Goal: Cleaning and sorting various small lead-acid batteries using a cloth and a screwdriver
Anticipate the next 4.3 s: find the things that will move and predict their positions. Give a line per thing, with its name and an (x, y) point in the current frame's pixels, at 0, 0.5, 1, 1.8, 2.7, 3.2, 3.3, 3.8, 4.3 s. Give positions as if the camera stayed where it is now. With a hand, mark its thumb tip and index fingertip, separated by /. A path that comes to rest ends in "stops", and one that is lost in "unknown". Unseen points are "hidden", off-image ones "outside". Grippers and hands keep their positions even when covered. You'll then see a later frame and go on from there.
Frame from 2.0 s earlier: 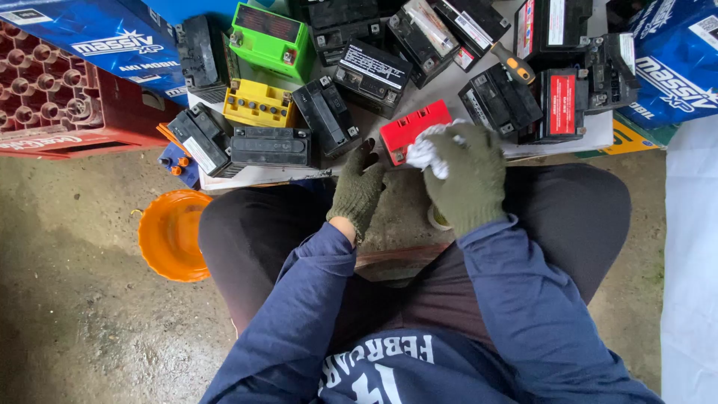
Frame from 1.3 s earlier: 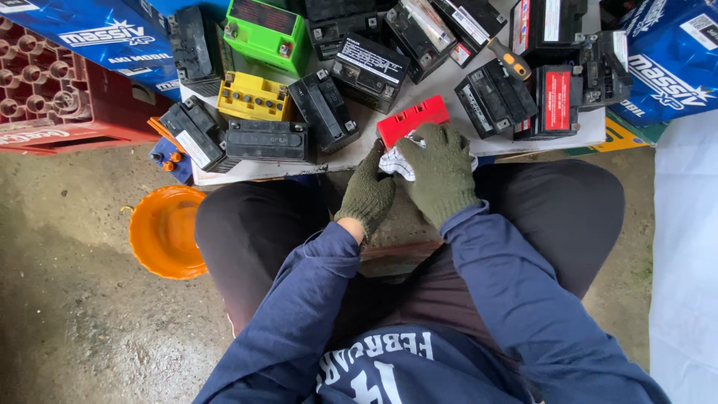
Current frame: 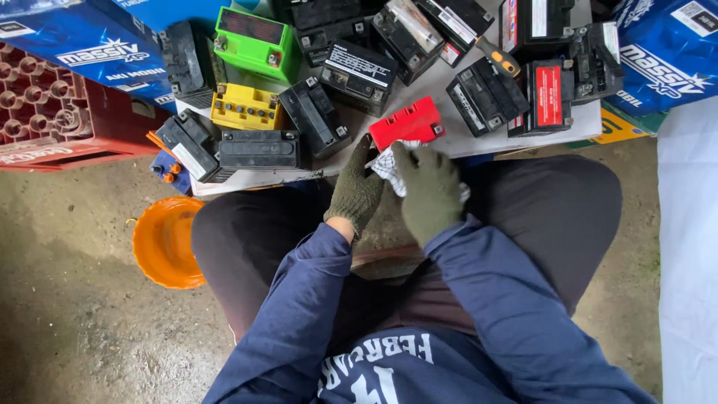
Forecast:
white checkered cloth: (393, 166) (399, 180) (390, 171) (392, 173) (430, 127) (421, 124) (416, 127) (439, 122) (310, 61)
left hand: (385, 168)/(367, 131) (377, 171)/(366, 131) (383, 171)/(366, 134) (382, 166)/(367, 132) (375, 164)/(376, 116) (374, 168)/(383, 126) (376, 169)/(383, 129) (408, 147)/(398, 103) (279, 44)/(285, 27)
right hand: (419, 183)/(397, 144) (399, 193)/(401, 158) (396, 194)/(388, 143) (397, 191)/(394, 145) (437, 147)/(439, 105) (428, 143)/(430, 113) (420, 151)/(419, 119) (461, 128)/(462, 109) (391, 87)/(389, 57)

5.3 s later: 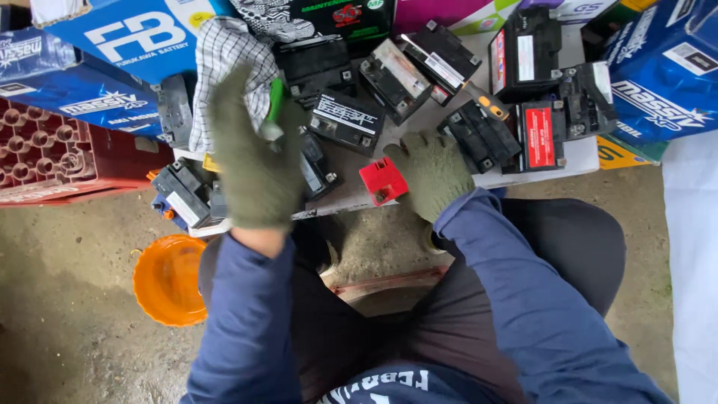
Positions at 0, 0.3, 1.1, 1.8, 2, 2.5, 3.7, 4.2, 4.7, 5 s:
red battery: (386, 180) (412, 160) (438, 166) (442, 173) (445, 174) (460, 177) (463, 189) (464, 179) (464, 175) (470, 183)
screwdriver with orange and black handle: (477, 94) (477, 94) (477, 94) (477, 94) (477, 94) (477, 94) (479, 106) (457, 55) (460, 60) (460, 60)
left hand: (292, 110)/(256, 66) (395, 199)/(394, 167) (423, 183)/(398, 149) (431, 181)/(393, 146) (431, 183)/(395, 147) (446, 187)/(448, 137) (453, 191)/(459, 146) (457, 198)/(464, 152) (459, 196)/(462, 149) (466, 200)/(468, 148)
right hand: (412, 178)/(397, 149) (393, 178)/(438, 138) (443, 193)/(449, 160) (494, 168)/(501, 142) (492, 163)/(498, 129) (468, 168)/(472, 123) (479, 121)/(484, 96) (481, 67)/(481, 41) (492, 86)/(497, 44) (484, 164)/(480, 127)

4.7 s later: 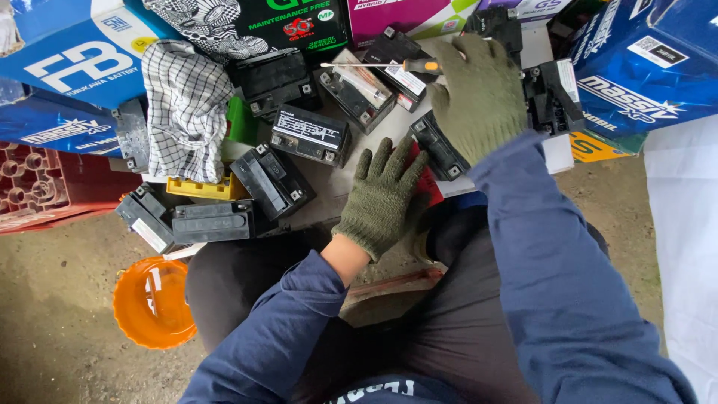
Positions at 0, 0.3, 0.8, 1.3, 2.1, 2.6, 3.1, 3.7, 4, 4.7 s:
red battery: (424, 180) (432, 186) (427, 199) (418, 189) (401, 171) stops
left hand: (426, 199)/(422, 152) (434, 203)/(428, 151) (421, 178)/(437, 133) (430, 186)/(440, 125) (284, 218)/(282, 190) (281, 194)/(279, 188) (289, 185)/(271, 158) (281, 174)/(261, 133) (280, 166)/(266, 131) (278, 159)/(266, 135)
right hand: (441, 87)/(439, 46) (448, 165)/(437, 128) (449, 186)/(451, 151) (447, 184)/(453, 146) (353, 216)/(338, 190) (316, 226)/(312, 200) (301, 195)/(305, 178) (301, 186)/(307, 177) (299, 186)/(297, 174) (298, 178)/(304, 165)

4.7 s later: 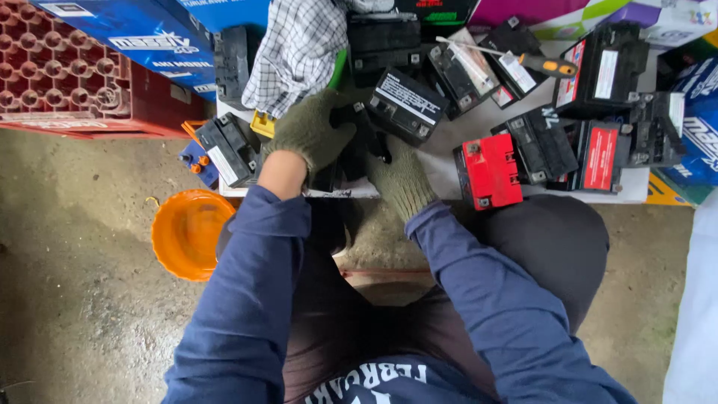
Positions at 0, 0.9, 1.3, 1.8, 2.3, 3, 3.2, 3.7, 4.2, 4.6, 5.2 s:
left hand: (351, 129)/(343, 103) (361, 135)/(358, 98) (361, 129)/(357, 94) (361, 136)/(361, 93) (361, 141)/(357, 97) (362, 158)/(350, 96) (372, 156)/(354, 104) (359, 134)/(351, 103) (345, 106)/(363, 91) (362, 172)/(359, 150) (368, 143)/(370, 109)
right hand: (366, 153)/(372, 142) (362, 140)/(374, 143) (366, 153)/(369, 151) (364, 152)/(368, 142) (363, 156)/(369, 139) (370, 177)/(370, 131) (343, 168)/(366, 131) (356, 168)/(375, 146) (368, 175)/(371, 129) (382, 182)/(392, 146) (388, 185)/(392, 147)

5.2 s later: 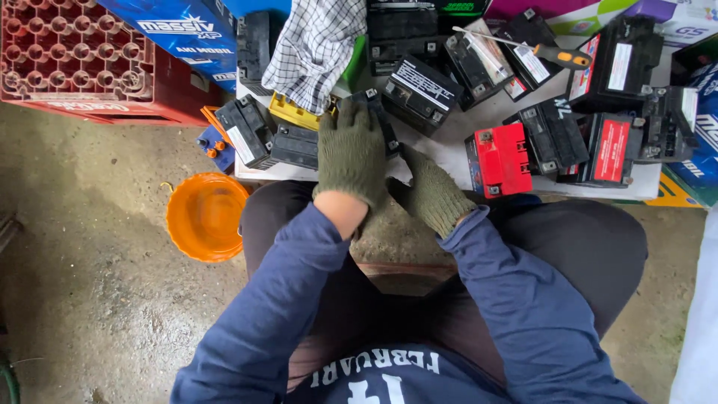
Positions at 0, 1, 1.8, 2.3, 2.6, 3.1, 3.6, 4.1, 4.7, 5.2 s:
white checkered cloth: (315, 49) (315, 49) (315, 49) (315, 49) (315, 49) (315, 49) (310, 40) (355, 32) (553, 150) (497, 163)
red battery: (499, 159) (499, 159) (499, 159) (509, 174) (513, 173) (499, 171) (508, 178) (508, 178) (502, 173) (465, 155)
left hand: (373, 142)/(376, 109) (367, 144)/(372, 121) (360, 161)/(360, 120) (477, 192)/(502, 149) (487, 214)/(509, 166) (459, 186)/(484, 132) (333, 69)/(277, 18) (365, 97)/(352, 78) (501, 209)/(470, 159) (488, 195)/(456, 139)
right hand: (392, 185)/(396, 146) (380, 160)/(403, 139) (487, 197)/(484, 174) (498, 217)/(513, 203) (514, 215)/(522, 202) (488, 217)/(511, 194) (520, 195)/(538, 175) (562, 186)/(617, 139) (541, 161)/(561, 130) (475, 190)/(479, 162)

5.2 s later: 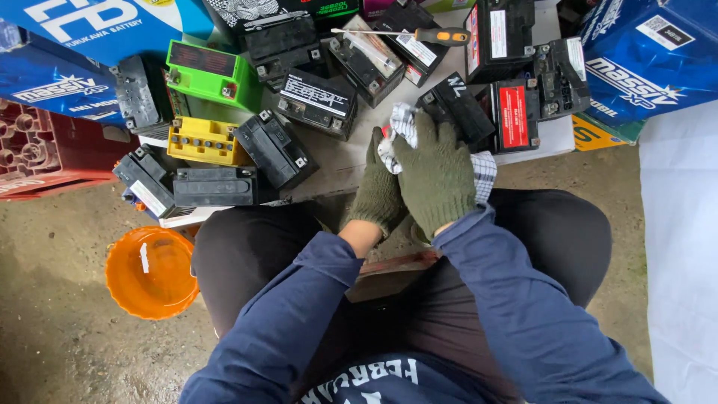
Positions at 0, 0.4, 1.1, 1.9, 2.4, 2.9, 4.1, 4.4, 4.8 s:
white checkered cloth: (421, 140) (425, 144) (414, 122) (442, 110) (423, 137) (419, 128) (450, 145) (432, 163) (418, 139)
red battery: (389, 137) (396, 147) (409, 167) (413, 149) (410, 174) (408, 166) (413, 141) (414, 136) (415, 175)
left hand: (420, 172)/(379, 123) (416, 172)/(385, 117) (420, 189)/(392, 121) (421, 189)/(377, 116) (410, 180)/(379, 108) (425, 183)/(386, 120) (427, 190)/(389, 126) (425, 184)/(386, 120) (389, 134)/(418, 146)
right hand: (405, 170)/(404, 141) (410, 161)/(410, 137) (418, 150)/(401, 115) (443, 135)/(443, 109) (396, 148)/(402, 127) (427, 158)/(409, 123) (426, 154)/(415, 138) (434, 188)/(425, 166) (430, 163)/(410, 135)

